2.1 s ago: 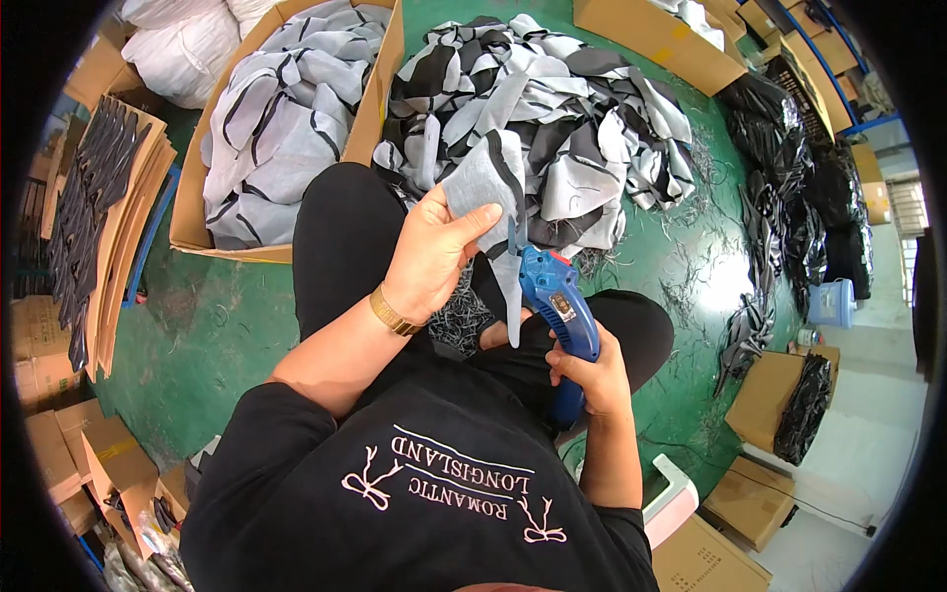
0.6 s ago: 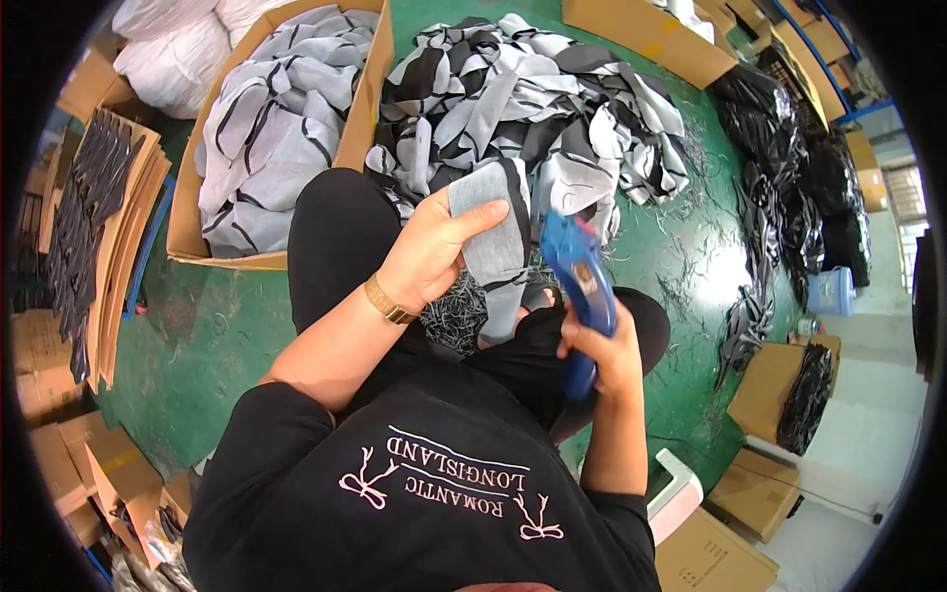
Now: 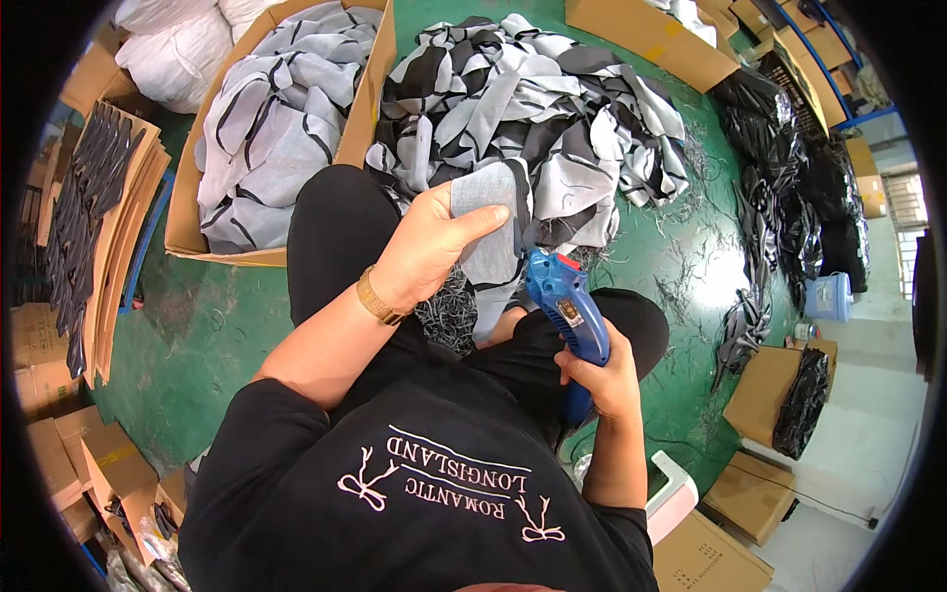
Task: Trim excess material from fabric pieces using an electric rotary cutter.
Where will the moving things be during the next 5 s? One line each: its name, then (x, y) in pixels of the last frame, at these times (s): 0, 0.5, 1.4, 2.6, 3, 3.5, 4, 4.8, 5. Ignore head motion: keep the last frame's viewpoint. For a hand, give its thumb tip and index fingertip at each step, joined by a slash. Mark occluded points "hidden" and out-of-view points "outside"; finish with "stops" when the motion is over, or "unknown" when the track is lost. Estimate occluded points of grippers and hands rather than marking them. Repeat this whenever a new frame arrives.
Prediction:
blue electric fabric cutter: (570, 311) (586, 269) (575, 321) (599, 276) (580, 309) stops
grey and black fabric piece: (494, 232) (499, 240) (486, 256) (509, 238) (511, 221) (505, 222) (503, 243) stops
left hand: (505, 211)/(514, 193) (509, 246)/(521, 230) (506, 212)/(520, 194) (518, 226)/(534, 206) (513, 220)/(520, 206) (512, 242)/(493, 241) (505, 260)/(498, 245) (490, 273)/(515, 223) (489, 270)/(510, 224)
right hand: (559, 360)/(566, 328) (564, 322)/(570, 296) (566, 368)/(558, 345) (580, 331)/(577, 308) (570, 354)/(580, 324) (573, 351)/(582, 327) (578, 357)/(583, 325) (596, 344)/(611, 315) (592, 342)/(609, 315)

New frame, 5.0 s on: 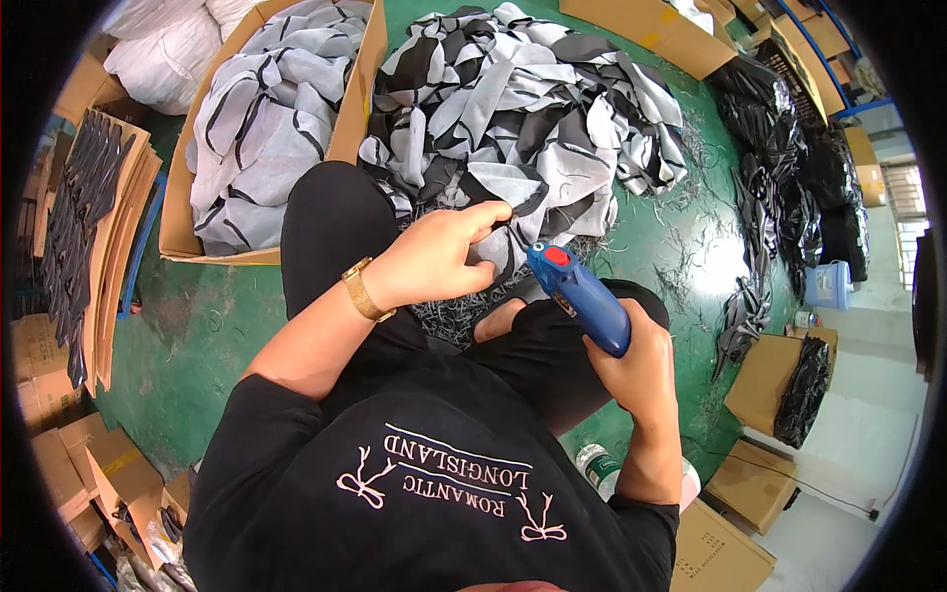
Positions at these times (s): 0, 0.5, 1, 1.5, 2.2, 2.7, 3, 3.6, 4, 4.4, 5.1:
blue electric fabric cutter: (582, 297) (552, 292) (602, 237) (574, 226) (575, 233) (602, 245) (586, 299) (586, 301) (619, 229) (567, 217) (584, 303)
grey and black fabric piece: (500, 237) (480, 261) (491, 308) (508, 250) (515, 251) (515, 225) (497, 193) (499, 201) (527, 227) (521, 248) (508, 195)
left hand: (485, 266)/(505, 218) (482, 279)/(513, 226) (498, 308)/(532, 233) (501, 268)/(507, 262) (493, 213)/(512, 220) (499, 188)/(517, 195) (507, 194)/(512, 180) (526, 218)/(528, 196) (546, 247)/(548, 228) (536, 241)/(545, 221) (529, 205)/(526, 190)
right hand: (592, 337)/(609, 309) (552, 329)/(573, 302) (574, 288)/(587, 269) (551, 279)/(565, 254) (560, 294)/(574, 264) (581, 297)/(594, 273) (569, 353)/(576, 326) (572, 354)/(576, 327) (586, 278)/(607, 255) (541, 274)/(562, 247) (570, 354)/(577, 328)

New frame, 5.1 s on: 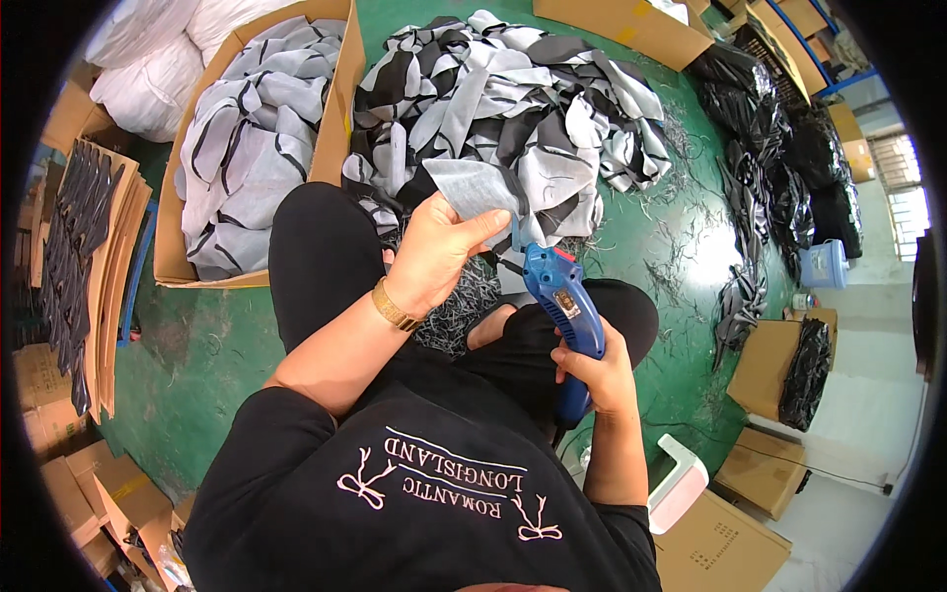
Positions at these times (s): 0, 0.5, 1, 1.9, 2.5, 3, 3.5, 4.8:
blue electric fabric cutter: (567, 303) (586, 281) (555, 219) (576, 302) (574, 230) (576, 297) (574, 282) (576, 340)
grey and black fabric piece: (482, 203) (489, 209) (503, 258) (474, 202) (482, 208) (457, 186) (459, 188) (485, 246)
left hand: (503, 211)/(500, 197) (512, 238)/(513, 213) (514, 235)/(524, 221) (502, 226)/(505, 206) (508, 235)/(510, 209) (497, 224)/(497, 199) (495, 244)/(496, 219) (497, 237)/(504, 213)
right hand: (556, 356)/(562, 329) (572, 335)/(575, 308) (539, 274)/(556, 247) (565, 357)/(568, 330) (557, 291)/(573, 261) (566, 349)/(575, 313) (564, 335)/(571, 301) (577, 388)/(565, 365)

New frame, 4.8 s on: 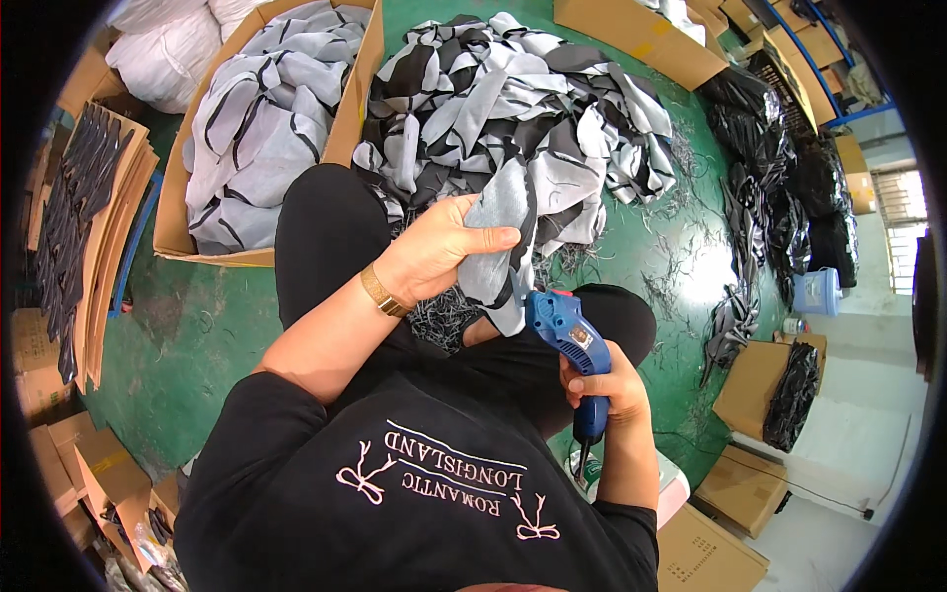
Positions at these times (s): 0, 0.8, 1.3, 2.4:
blue electric fabric cutter: (579, 342) (567, 319) (569, 220) (564, 314)
grey and black fabric piece: (500, 241) (510, 232) (522, 256) (486, 247)
left hand: (513, 234)/(521, 211) (519, 250)/(532, 219) (534, 270)/(543, 257) (497, 239)/(501, 220)
right hand: (576, 388)/(565, 365) (561, 368)/(547, 348) (543, 274)/(562, 251) (561, 362)/(564, 332)

